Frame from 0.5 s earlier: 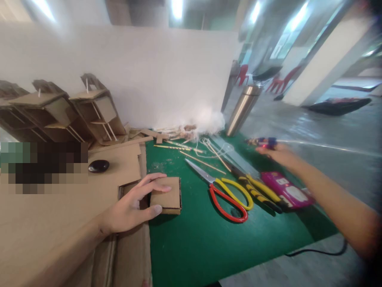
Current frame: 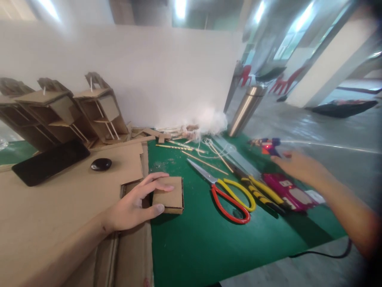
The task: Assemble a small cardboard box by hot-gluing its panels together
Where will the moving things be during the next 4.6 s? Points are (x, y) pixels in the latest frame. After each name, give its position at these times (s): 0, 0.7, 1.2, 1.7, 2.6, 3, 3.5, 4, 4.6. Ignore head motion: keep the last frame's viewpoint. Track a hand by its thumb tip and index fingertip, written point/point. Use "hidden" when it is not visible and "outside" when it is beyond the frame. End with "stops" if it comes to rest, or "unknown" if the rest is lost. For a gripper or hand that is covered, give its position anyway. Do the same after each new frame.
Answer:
right hand: (272, 153)/(279, 157) (184, 185)/(186, 194) (207, 163)/(211, 175) (192, 172)/(190, 175) (202, 164)/(197, 168) (190, 175)/(180, 163) (197, 176)/(192, 188) (198, 186)/(198, 195) (198, 181)/(186, 186)

